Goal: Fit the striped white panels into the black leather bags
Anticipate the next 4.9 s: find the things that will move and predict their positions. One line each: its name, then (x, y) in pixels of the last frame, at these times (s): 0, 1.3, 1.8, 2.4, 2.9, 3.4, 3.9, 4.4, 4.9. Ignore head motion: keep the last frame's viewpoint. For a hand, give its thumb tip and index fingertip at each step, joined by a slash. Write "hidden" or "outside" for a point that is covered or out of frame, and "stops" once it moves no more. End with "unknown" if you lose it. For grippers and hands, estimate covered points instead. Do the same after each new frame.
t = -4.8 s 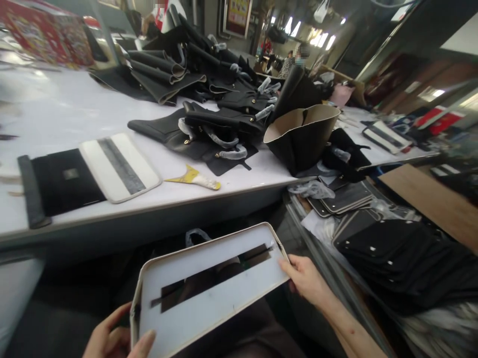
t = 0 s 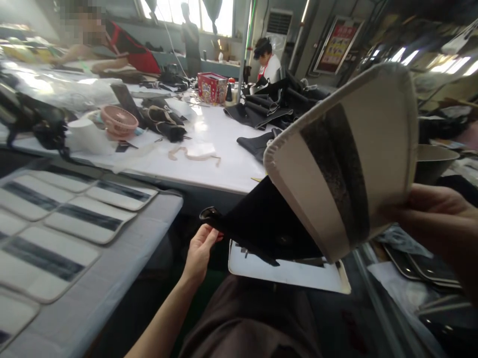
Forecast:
black leather bag with slotted white base: (288, 268) hidden hidden (232, 255) (234, 252) (231, 246) (232, 247) (233, 244) (235, 242)
striped white panel with black divider: (332, 179) hidden (268, 244) (279, 253) (281, 249) (287, 252) (283, 248) (289, 250) (291, 249)

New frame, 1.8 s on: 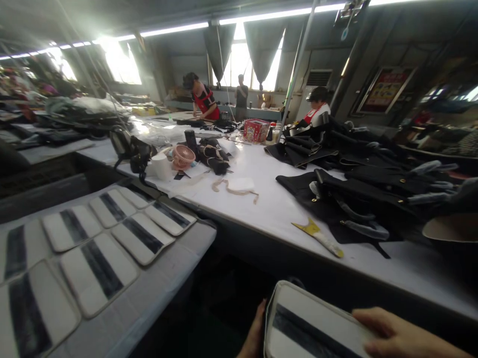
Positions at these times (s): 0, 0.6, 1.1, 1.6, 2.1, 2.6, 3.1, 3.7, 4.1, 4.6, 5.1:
black leather bag with slotted white base: hidden (271, 335) (273, 330) (271, 321) (271, 320) (273, 318) (276, 315) (296, 320) (303, 321) (302, 312) (290, 315)
striped white panel with black divider: (321, 333) (338, 355) outside outside (353, 357) outside outside outside outside outside outside
right hand: (372, 345)/(357, 336) (364, 336)/(341, 307) (342, 343)/(326, 314) (299, 345)/(291, 321) (288, 335)/(281, 309) (289, 340)/(280, 318) (284, 341)/(280, 313) (287, 346)/(284, 314) (288, 346)/(285, 314) (289, 343)/(292, 296) (287, 343)/(290, 291)

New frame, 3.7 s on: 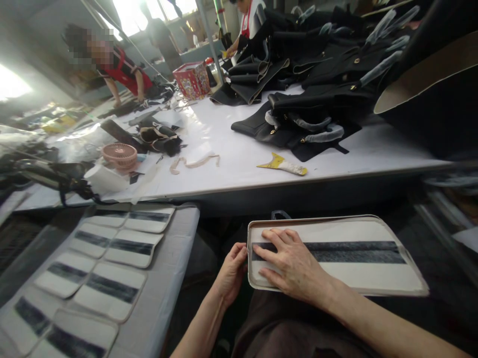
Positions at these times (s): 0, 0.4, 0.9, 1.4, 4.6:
striped white panel with black divider: (332, 254) (335, 253) (333, 251) (328, 254) (312, 247)
left hand: (247, 247)/(249, 249) (252, 247)/(249, 248) (255, 246)/(251, 242) (252, 246)/(251, 227) (392, 269)/(404, 262)
right hand: (261, 269)/(255, 249) (261, 269)/(255, 248) (263, 265)/(257, 233) (264, 265)/(256, 229) unknown

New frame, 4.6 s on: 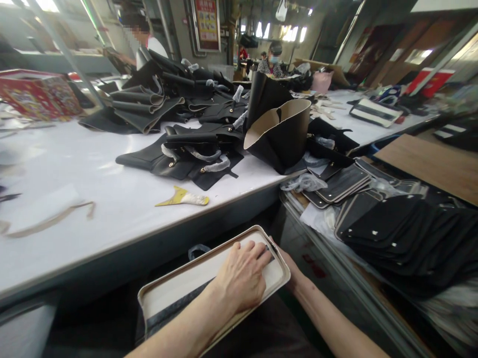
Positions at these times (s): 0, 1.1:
striped white panel with black divider: (209, 288) (213, 310)
left hand: (264, 275)/(271, 263) (258, 252)/(266, 249)

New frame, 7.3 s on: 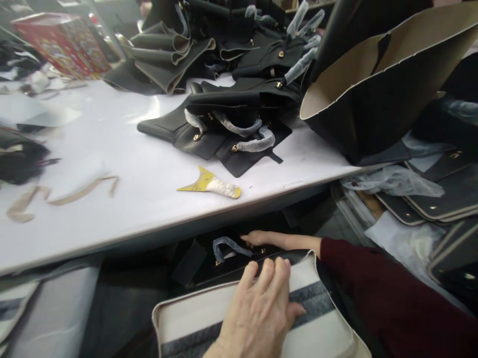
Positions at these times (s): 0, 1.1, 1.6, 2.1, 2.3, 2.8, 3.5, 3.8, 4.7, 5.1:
black leather bag with slotted white base: (232, 271) (228, 267) (198, 291) (184, 331) (162, 357) outside outside outside outside outside
striped white panel with black divider: (250, 323) (250, 328) (249, 343) (245, 341) (244, 343) outside outside outside outside outside
left hand: (305, 304)/(289, 264) (196, 256)/(199, 262) unknown
right hand: (238, 230)/(241, 236) (227, 233)/(238, 248) (212, 265)/(228, 271) (204, 283)/(216, 279) (201, 290)/(209, 280) (196, 294)/(204, 279) (169, 313)/(175, 306) (168, 310)/(176, 303) (148, 329)/(162, 317) (144, 330)/(173, 339)

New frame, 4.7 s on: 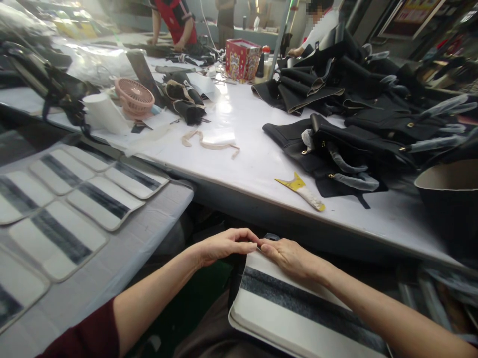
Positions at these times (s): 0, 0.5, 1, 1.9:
black leather bag with slotted white base: (237, 276) (236, 274) (237, 274) (300, 262)
right hand: (262, 245)/(253, 248) (261, 244)/(264, 263) (265, 245)/(255, 247) (322, 270)/(306, 259)

